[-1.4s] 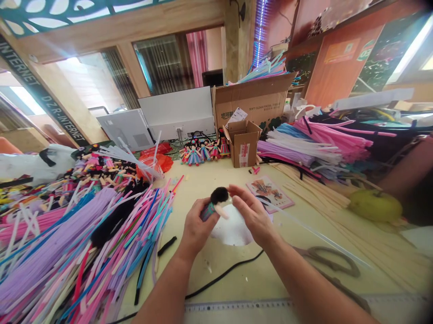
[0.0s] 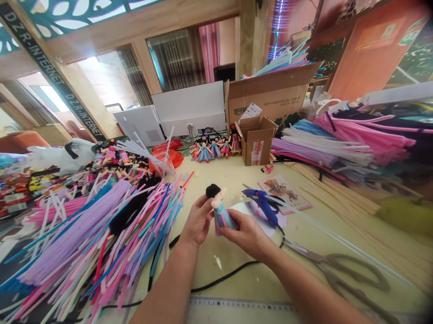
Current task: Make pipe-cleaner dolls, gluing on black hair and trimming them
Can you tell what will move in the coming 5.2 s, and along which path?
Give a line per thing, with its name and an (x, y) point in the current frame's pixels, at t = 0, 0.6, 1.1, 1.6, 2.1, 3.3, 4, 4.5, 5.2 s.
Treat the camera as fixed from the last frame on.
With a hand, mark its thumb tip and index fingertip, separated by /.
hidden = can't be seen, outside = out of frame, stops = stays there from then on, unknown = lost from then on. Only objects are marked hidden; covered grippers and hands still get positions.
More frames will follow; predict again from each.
pipe-cleaner doll with black hair and blue-pink skirt: (220, 209) (222, 206) (227, 212) (231, 215) (223, 212) (224, 207) (222, 206) (223, 205) (227, 206)
left hand: (217, 199)/(219, 193) (220, 202)/(224, 196) (236, 213)/(231, 198) (239, 217)/(236, 201) (223, 202)/(225, 201) (223, 200)/(223, 202) (229, 207)/(226, 204) (227, 204)/(223, 198) (230, 205)/(222, 196)
right hand: (221, 230)/(217, 223) (220, 227)/(220, 214) (238, 202)/(236, 193) (237, 205)/(234, 199) (242, 198)/(240, 202) (226, 215)/(229, 212) (226, 214)/(228, 213) (227, 212)/(229, 213) (228, 210)/(229, 201)

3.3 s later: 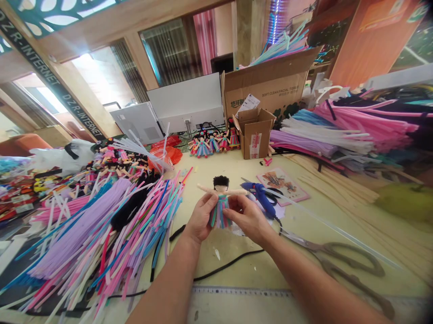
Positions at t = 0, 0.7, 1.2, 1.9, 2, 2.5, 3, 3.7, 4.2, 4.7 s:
left hand: (219, 194)/(220, 196) (226, 200)/(223, 197) (223, 197)/(219, 192) (226, 199)/(219, 190) (227, 199)/(221, 190) (226, 199)/(220, 190) (219, 194)/(220, 193) (219, 195)/(221, 194) (219, 197)/(221, 197) (226, 203)/(214, 194)
right hand: (223, 209)/(226, 205) (223, 207)/(226, 207) (224, 205)/(227, 206) (225, 204)/(225, 195) (225, 203)/(225, 194) (225, 203)/(225, 194) (227, 201)/(231, 198) (227, 200)/(227, 199) (248, 184)/(245, 199) (222, 207)/(222, 203)

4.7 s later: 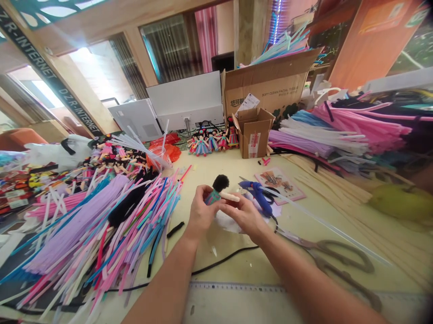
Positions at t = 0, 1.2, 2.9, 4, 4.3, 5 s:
pipe-cleaner doll with black hair and blue-pink skirt: (214, 195) (221, 194) (215, 281) (217, 300) (220, 311) outside
large scissors: (319, 250) (319, 250) (322, 257) outside outside outside
left hand: (224, 201)/(213, 192) (223, 200)/(217, 183) (219, 291)/(215, 265) (222, 287)/(227, 284) (225, 297)/(230, 295) (241, 322)/(244, 307)
right hand: (220, 204)/(220, 201) (232, 196)/(226, 187) (334, 271)/(320, 253) outside outside outside

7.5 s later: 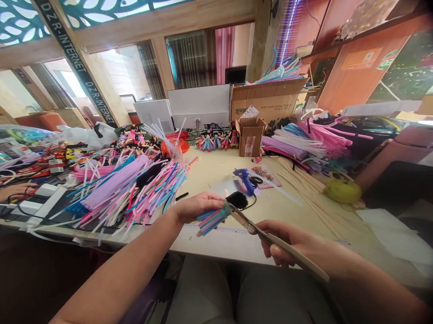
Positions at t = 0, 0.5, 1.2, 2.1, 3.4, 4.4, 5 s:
pipe-cleaner doll with black hair and blue-pink skirt: (223, 212) (222, 211) (225, 212) (221, 203) (230, 203) stops
large scissors: (273, 238) (280, 238) (273, 238) (277, 225) (252, 227) (255, 228) (259, 227)
left hand: (227, 204)/(228, 211) (227, 202)/(226, 211) (229, 203)/(230, 210) (222, 199)/(225, 197) (234, 202)/(229, 197) stops
right hand: (266, 249)/(252, 238) (271, 246)/(257, 236) (261, 244)/(252, 234) (265, 229)/(254, 220) (240, 228)/(239, 224) (242, 227)/(242, 226) (247, 226)/(246, 230)

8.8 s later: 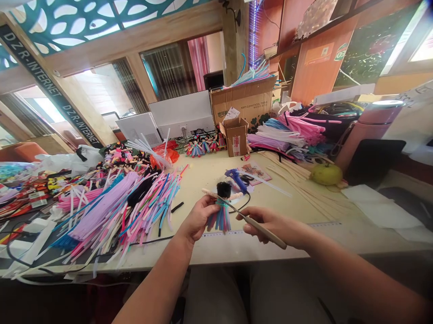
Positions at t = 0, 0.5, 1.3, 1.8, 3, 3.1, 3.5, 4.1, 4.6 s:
pipe-cleaner doll with black hair and blue-pink skirt: (222, 205) (219, 208) (219, 210) (219, 210) (222, 205) (220, 204) (220, 200) (221, 199) (218, 197)
large scissors: (252, 222) (254, 228) (258, 222) (259, 225) (279, 216) stops
right hand: (239, 229)/(239, 224) (244, 237)/(239, 229) (251, 232)/(242, 223) (251, 236)/(242, 223) (227, 195)/(232, 202) (228, 195)/(232, 201) (220, 202)/(223, 205) (221, 196)/(224, 201) (218, 198)/(221, 204)

